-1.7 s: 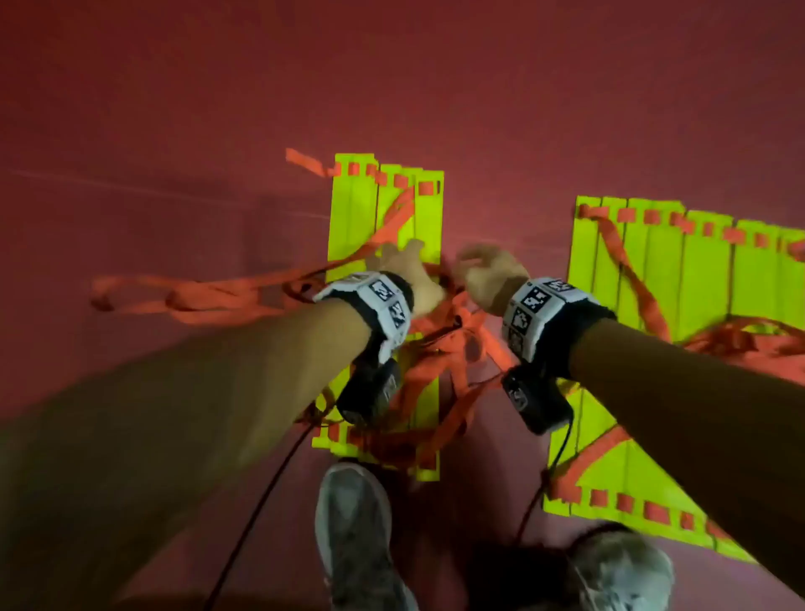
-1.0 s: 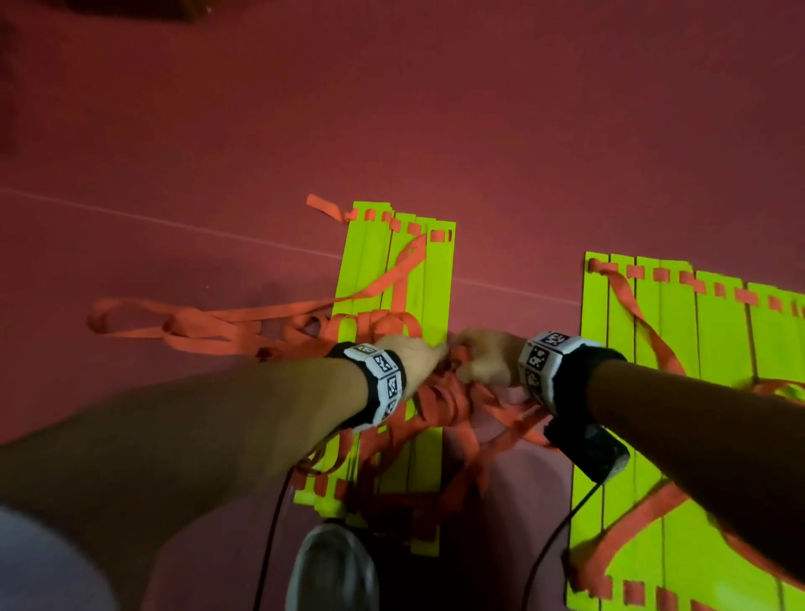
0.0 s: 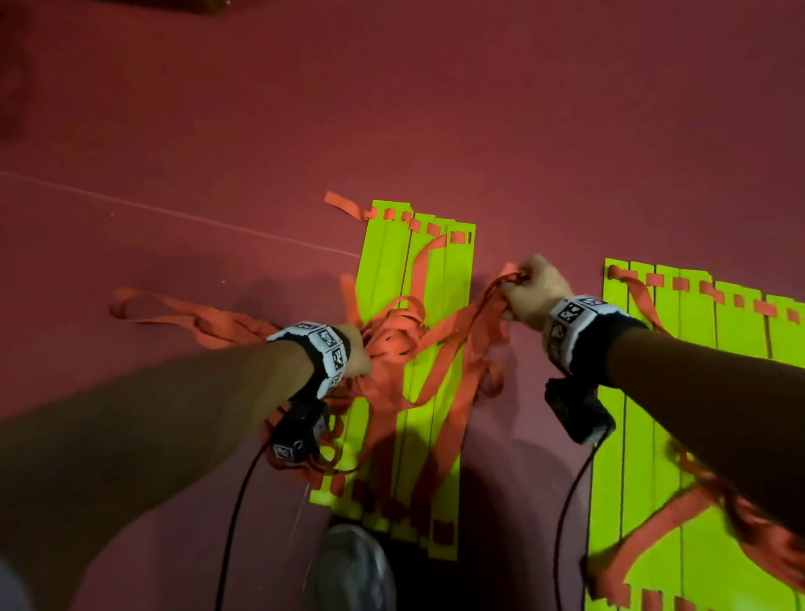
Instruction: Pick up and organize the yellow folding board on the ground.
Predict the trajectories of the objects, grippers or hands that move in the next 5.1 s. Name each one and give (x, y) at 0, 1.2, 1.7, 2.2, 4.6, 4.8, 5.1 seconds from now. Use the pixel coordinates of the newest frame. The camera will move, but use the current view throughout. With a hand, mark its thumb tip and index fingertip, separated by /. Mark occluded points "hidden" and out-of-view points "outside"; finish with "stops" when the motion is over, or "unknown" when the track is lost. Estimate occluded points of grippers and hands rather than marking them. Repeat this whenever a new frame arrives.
yellow folding slat board: (405, 378) (405, 378) (393, 370) (401, 362) (433, 361) (447, 335) (515, 290)
long orange strap: (396, 346) (522, 286) (506, 313) (528, 282) (611, 240) stops
left hand: (362, 374)/(351, 370) (475, 315)/(474, 311) (373, 307)/(361, 311) (378, 324)/(368, 330) (438, 268)/(414, 309) (433, 241)/(414, 274) (525, 149)/(529, 224)
right hand: (498, 286)/(504, 278) (445, 353)/(449, 277) (545, 240)/(564, 193) (505, 349)/(508, 346) (457, 306)/(456, 312) (468, 257)/(465, 274) (548, 201)/(536, 186)

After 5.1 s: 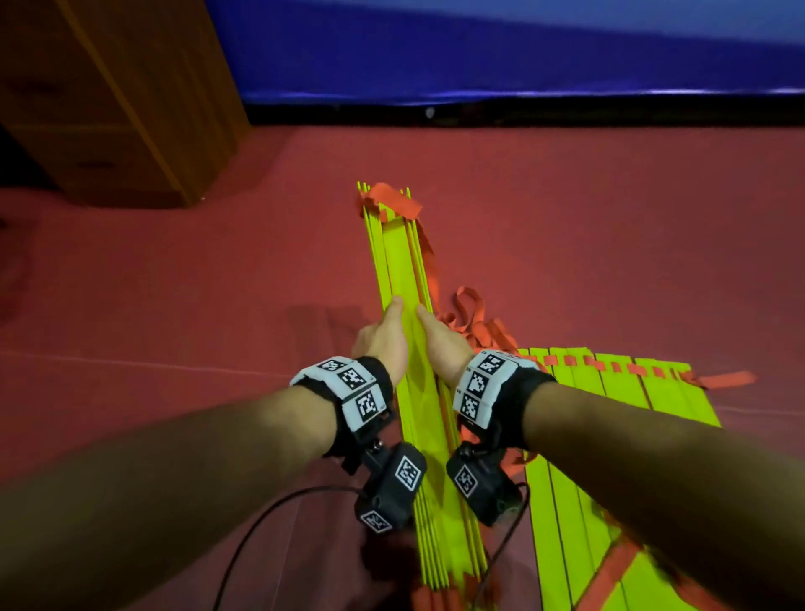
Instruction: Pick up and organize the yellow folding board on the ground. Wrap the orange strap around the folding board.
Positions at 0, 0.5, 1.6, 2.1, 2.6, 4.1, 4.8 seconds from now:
yellow folding slat board: (419, 384) (531, 334) (597, 338) (599, 314) (566, 302) (429, 123) outside
long orange strap: (478, 328) (478, 328) (478, 328) (478, 328) (478, 328) (478, 328) (509, 407)
left hand: (394, 294)/(408, 338) (518, 192)/(503, 243) (525, 177)/(541, 224) (606, 165)/(534, 164) (580, 218)/(572, 234) (396, 22)/(356, 67) (469, 142)/(422, 110)
right hand: (421, 321)/(419, 310) (516, 228)/(495, 255) (626, 200)/(576, 214) (595, 197)/(542, 196) (637, 128)/(613, 178) (499, 370)/(505, 273) (498, 400)/(513, 326)

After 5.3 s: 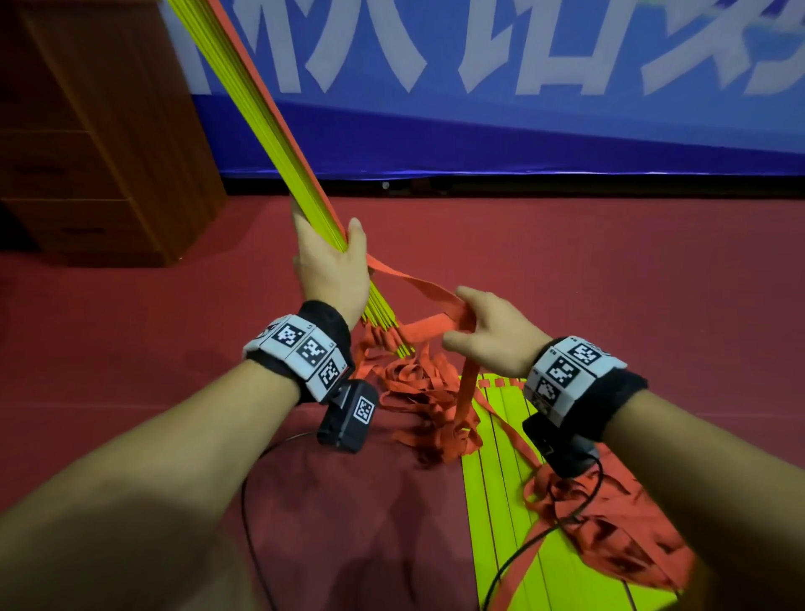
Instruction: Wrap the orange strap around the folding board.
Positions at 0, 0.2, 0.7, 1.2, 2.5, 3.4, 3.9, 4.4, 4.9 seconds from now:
yellow folding slat board: (299, 176) (316, 174) (324, 191) (324, 232) (394, 271) (397, 264) (410, 331) (392, 332) (350, 344)
long orange strap: (434, 384) (424, 395) (419, 410) (406, 408) (412, 338) (436, 339) (417, 387) (391, 380) (409, 393)
left hand: (353, 216)/(307, 188) (358, 231)/(343, 218) (367, 237)/(357, 235) (361, 259)/(349, 249) (391, 253)/(385, 277) (416, 235)/(417, 267) (447, 310)/(427, 266) (414, 332)/(405, 331) (383, 349)/(388, 331)
right hand: (437, 338)/(454, 328) (417, 325)/(442, 337) (414, 357)/(412, 348) (417, 352)/(415, 348) (432, 234)/(435, 256) (448, 226)/(469, 253) (457, 256)/(483, 269) (435, 256)/(428, 252) (452, 302)/(455, 318)

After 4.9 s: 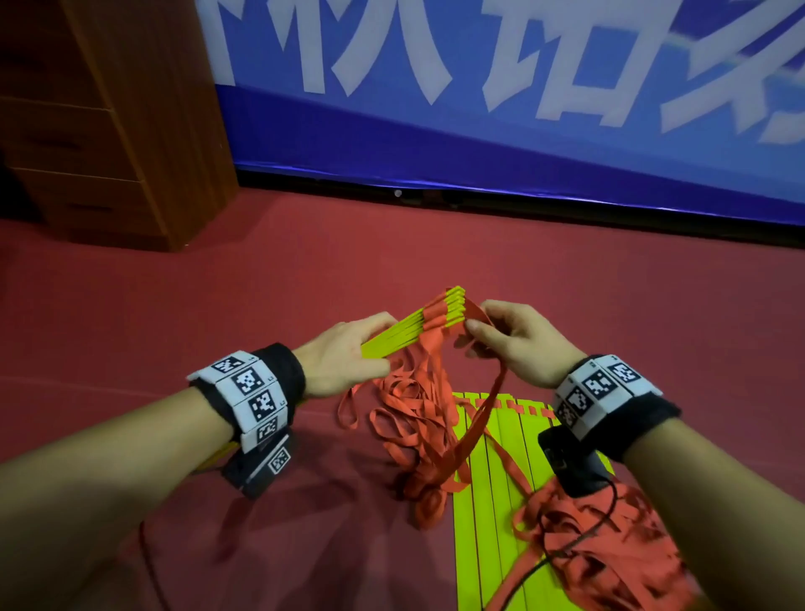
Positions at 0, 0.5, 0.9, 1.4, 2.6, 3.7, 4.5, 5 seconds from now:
yellow folding slat board: (358, 355) (327, 373) (370, 325) (373, 309) (200, 359) (355, 354) (389, 314) (386, 309)
left hand: (393, 364)/(398, 345) (424, 315)/(397, 328) (440, 295)/(414, 282) (437, 267)/(414, 253) (400, 351)/(394, 297) (469, 359)/(471, 297) (449, 306)/(441, 266) (449, 294)/(438, 264)
right hand: (465, 322)/(467, 339) (484, 348)/(453, 348) (471, 330)/(468, 324) (456, 314)/(438, 304) (446, 335)/(444, 330) (467, 337)/(471, 342) (444, 322)/(446, 307) (428, 302)/(414, 304)

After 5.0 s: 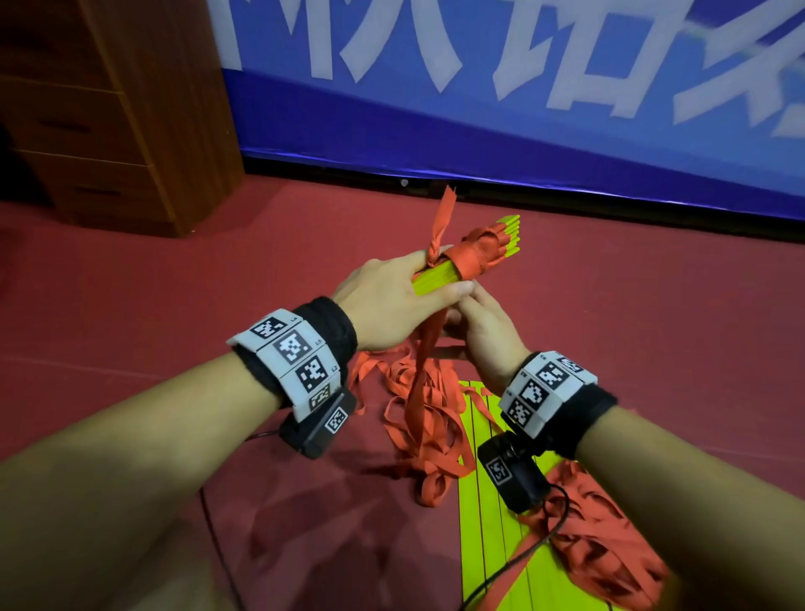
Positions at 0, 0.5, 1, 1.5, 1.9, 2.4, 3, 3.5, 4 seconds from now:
yellow folding slat board: (402, 294) (396, 292) (406, 298) (421, 324) (392, 359) (385, 353) (411, 305) (408, 351) (394, 366)
long orange strap: (425, 403) (428, 406) (431, 408) (445, 411) (448, 410) (450, 408) (444, 405) (450, 414) (449, 414)
left hand: (467, 279)/(455, 250) (447, 282)/(417, 279) (447, 289)/(397, 306) (470, 321)/(429, 300) (455, 318)/(452, 316) (456, 297)/(445, 318) (446, 296)/(439, 278) (470, 340)/(466, 261) (470, 304)/(452, 320)
right hand: (444, 287)/(430, 288) (457, 284)/(451, 306) (463, 286)/(449, 309) (494, 258)/(482, 300) (521, 242)/(503, 291) (512, 280)/(492, 295) (491, 255)/(488, 305) (505, 253)/(508, 287) (508, 251)/(516, 290)

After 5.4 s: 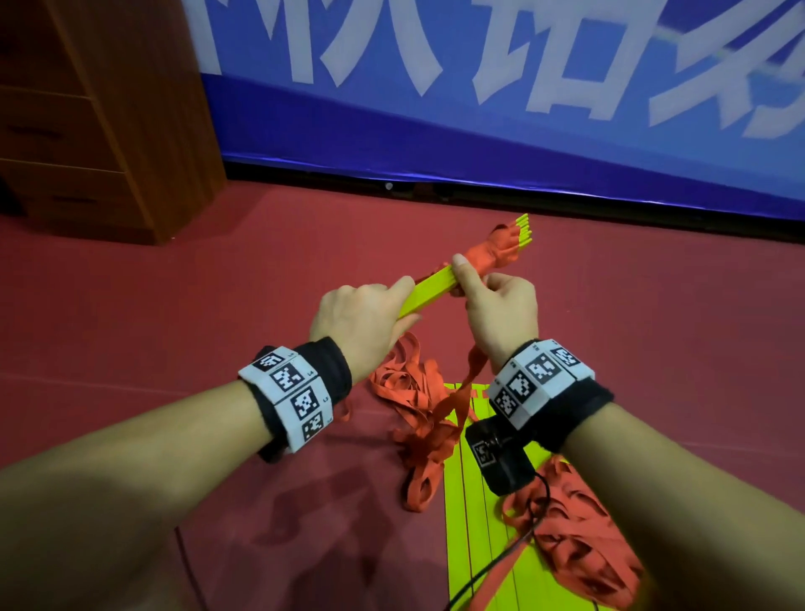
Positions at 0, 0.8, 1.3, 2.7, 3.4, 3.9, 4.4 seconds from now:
yellow folding slat board: (396, 309) (382, 350) (341, 337) (394, 350) (370, 363) (349, 348) (390, 306)
left hand: (422, 312)/(399, 293) (423, 281)/(425, 316) (401, 253)/(375, 291) (431, 332)/(421, 287) (444, 289)/(425, 309) (415, 289)/(388, 315) (428, 294)/(401, 297)
right hand: (460, 252)/(453, 294) (463, 246)/(468, 285) (463, 285)/(460, 307) (452, 265)/(453, 300) (458, 256)/(461, 295) (467, 290)/(460, 312) (444, 264)/(464, 315)

